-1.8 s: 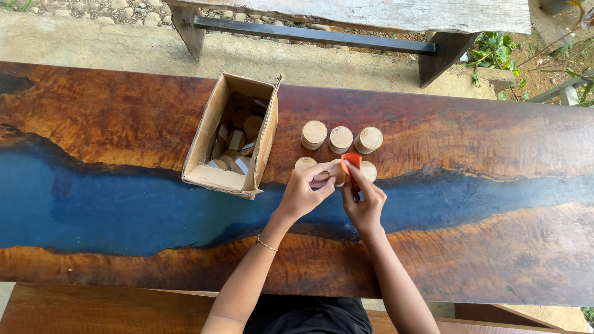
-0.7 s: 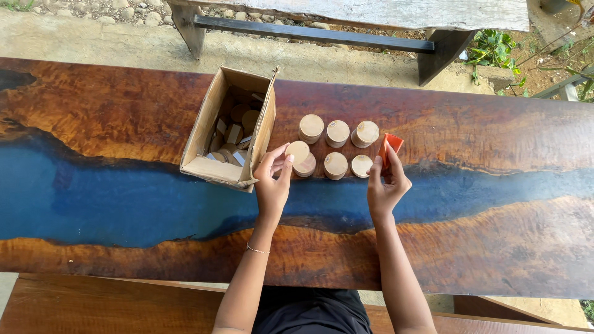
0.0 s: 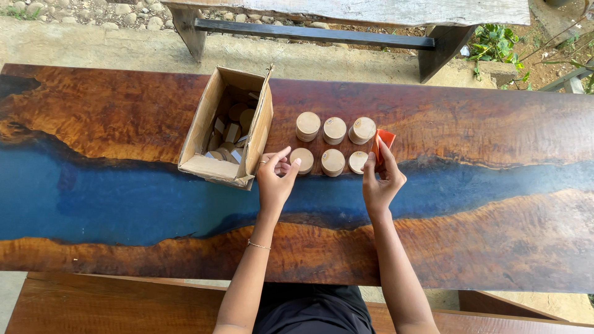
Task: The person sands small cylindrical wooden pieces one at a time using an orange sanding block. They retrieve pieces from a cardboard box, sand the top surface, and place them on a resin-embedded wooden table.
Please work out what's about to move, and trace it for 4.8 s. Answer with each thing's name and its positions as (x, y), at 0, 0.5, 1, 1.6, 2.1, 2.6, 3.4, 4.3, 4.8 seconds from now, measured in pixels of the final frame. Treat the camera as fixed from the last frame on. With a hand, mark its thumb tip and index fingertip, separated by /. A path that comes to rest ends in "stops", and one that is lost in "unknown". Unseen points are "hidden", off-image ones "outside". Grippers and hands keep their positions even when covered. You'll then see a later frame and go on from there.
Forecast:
orange folded sandpaper: (384, 141) (383, 141) (386, 140) (382, 139) (381, 138) (377, 139) (334, 145) (344, 144) (341, 146)
round wooden disc: hidden hidden hidden hidden (224, 119) (232, 126) (323, 157) stops
left hand: (298, 162)/(288, 146) (311, 173)/(305, 144) (317, 207)/(325, 194) (222, 153)/(223, 149) (219, 108)/(222, 104) (240, 125)/(245, 114) (320, 181)/(332, 139) (313, 185)/(335, 138) (310, 184)/(336, 142)
right hand: (373, 155)/(380, 141) (372, 155)/(379, 141) (374, 153)/(381, 141) (372, 152)/(378, 140) (371, 153)/(378, 140) (367, 153)/(373, 139) (333, 162)/(327, 149) (343, 159)/(338, 145) (339, 162)/(335, 149)

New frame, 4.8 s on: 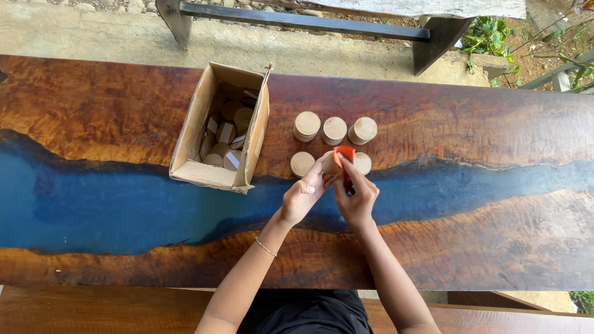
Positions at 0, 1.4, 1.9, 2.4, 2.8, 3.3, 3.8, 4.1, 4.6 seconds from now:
orange folded sandpaper: (345, 155) (327, 163) (327, 163) (327, 162) (349, 153) (350, 155) (358, 150) (386, 146) (382, 147)
round wooden disc: (330, 164) (339, 163) (339, 162) (340, 161) (335, 162) (336, 164) (334, 163) (319, 149) (308, 123)
left hand: (313, 195)/(340, 150) (322, 188)/(342, 149) (324, 184)/(342, 147) (325, 179)/(340, 146) (330, 173)/(340, 149) (330, 170)/(340, 154) (326, 168)/(336, 153) (305, 151)/(309, 137) (298, 119)/(300, 109)
right hand: (343, 171)/(340, 158) (325, 175)/(319, 164) (336, 172)/(332, 159) (334, 173)/(329, 160) (345, 170)/(342, 155) (347, 170)/(344, 156) (353, 165)/(353, 150) (375, 162)/(380, 150) (372, 162)/(377, 149)

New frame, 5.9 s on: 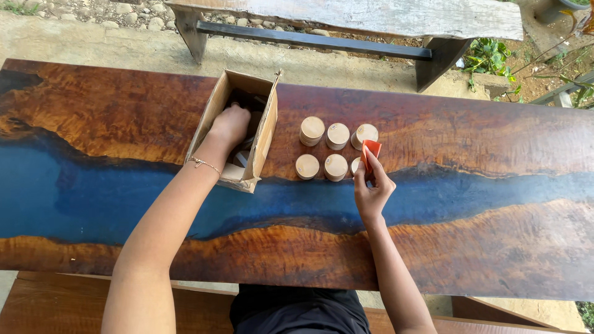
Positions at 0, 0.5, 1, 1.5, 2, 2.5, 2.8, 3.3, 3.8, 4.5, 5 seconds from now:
orange folded sandpaper: (372, 150) (369, 151) (368, 151) (348, 161) (359, 158) (360, 158) (337, 158) (332, 159) (332, 160) (350, 155) (343, 158)
round wooden disc with white strip: hidden hidden (283, 119) (338, 165) (330, 165) (333, 161) (328, 163) (341, 162) (343, 163) (338, 164) (336, 164)
left hand: (238, 122)/(239, 119) (246, 126)/(240, 110) (294, 138)/(283, 99) (335, 170)/(347, 150) (328, 170)/(340, 148) (325, 162)/(332, 149) (328, 168)/(334, 152) (326, 170)/(333, 153) (329, 172)/(335, 154) stops
right hand: (364, 164)/(367, 152) (361, 165)/(364, 152) (361, 165)/(364, 152) (345, 175)/(346, 163) (354, 172)/(356, 160) (354, 172)/(357, 160) (334, 172)/(331, 158) (332, 173)/(327, 161) (333, 174)/(328, 163) (347, 171)/(344, 156) (342, 172)/(339, 159)

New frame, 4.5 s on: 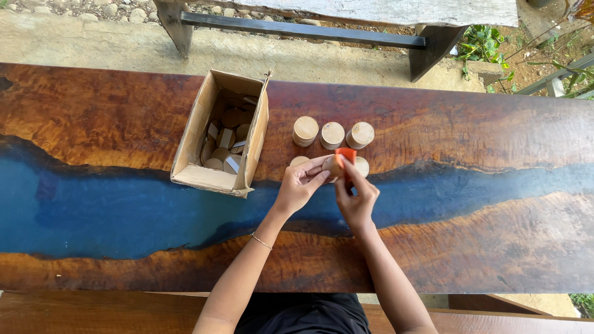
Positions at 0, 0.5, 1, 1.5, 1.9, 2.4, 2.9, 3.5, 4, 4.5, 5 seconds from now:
orange folded sandpaper: (346, 157) (340, 160) (335, 159) (331, 161) (343, 157) (352, 153) (352, 154) (352, 154) (352, 154) (349, 155) (344, 157)
right hand: (344, 173)/(341, 158) (339, 175)/(335, 162) (336, 173)/(331, 160) (333, 177)/(327, 165) (341, 172)/(338, 158) (349, 168)/(348, 154) (349, 168)/(347, 154) (349, 168)/(346, 154) (349, 168)/(346, 154) (348, 170)/(343, 156) (343, 172)/(338, 159)

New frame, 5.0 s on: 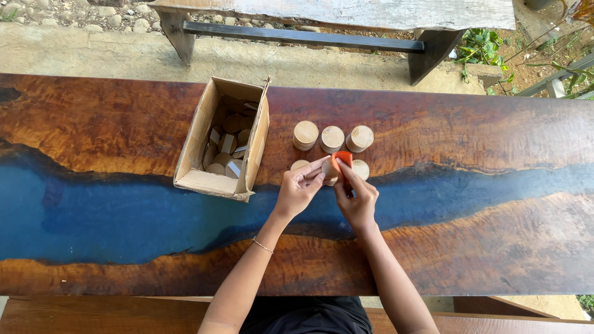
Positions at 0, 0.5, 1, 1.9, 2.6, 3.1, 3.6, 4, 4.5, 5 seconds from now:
orange folded sandpaper: (343, 160) (367, 154) (363, 154) (365, 154) (369, 154) (366, 154) (363, 154) stops
round wooden disc with white strip: (329, 168) (303, 131) stops
round wooden disc: hidden hidden hidden hidden hidden hidden hidden (227, 116) (224, 121) (225, 138)
left hand: (325, 174)/(327, 156) (296, 137)/(295, 119) (299, 130)/(295, 119) (313, 147)/(316, 132) (223, 118)/(236, 108) (249, 157)/(244, 137) (242, 144)/(244, 134) (228, 124)/(215, 98) (227, 130)/(218, 94) (242, 130)/(242, 125)
right hand: (342, 174)/(336, 162) (361, 167)/(362, 153) (358, 169)/(360, 155) (358, 170)/(361, 154) (361, 168)/(365, 154) (359, 169)/(362, 155) (356, 170)/(359, 156) stops

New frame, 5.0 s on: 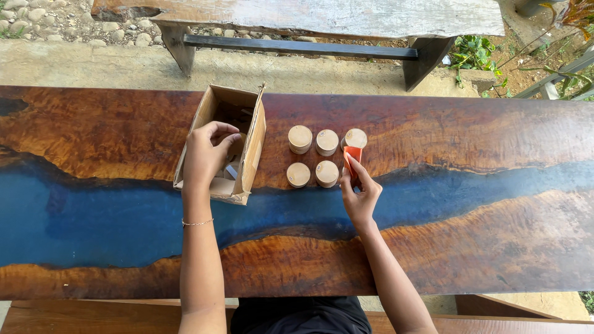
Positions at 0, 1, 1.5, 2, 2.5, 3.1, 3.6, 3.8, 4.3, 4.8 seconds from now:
orange folded sandpaper: (353, 156) (358, 157) (321, 167) (325, 165) (325, 164) (334, 161) (329, 163) (334, 162) (338, 160) (339, 160)
round wooden disc: (223, 142) (315, 164) (316, 168) (320, 172) stops
left hand: (239, 134)/(239, 129) (307, 166)/(310, 146) (316, 173)/(318, 158) (319, 175)/(322, 160) stops
right hand: (347, 170)/(348, 157) (350, 171)/(352, 158) (323, 182)/(317, 171) (325, 178)/(319, 167) (326, 180)/(321, 168) (334, 176)/(330, 164) (330, 176)/(325, 165) (333, 177)/(329, 164) stops

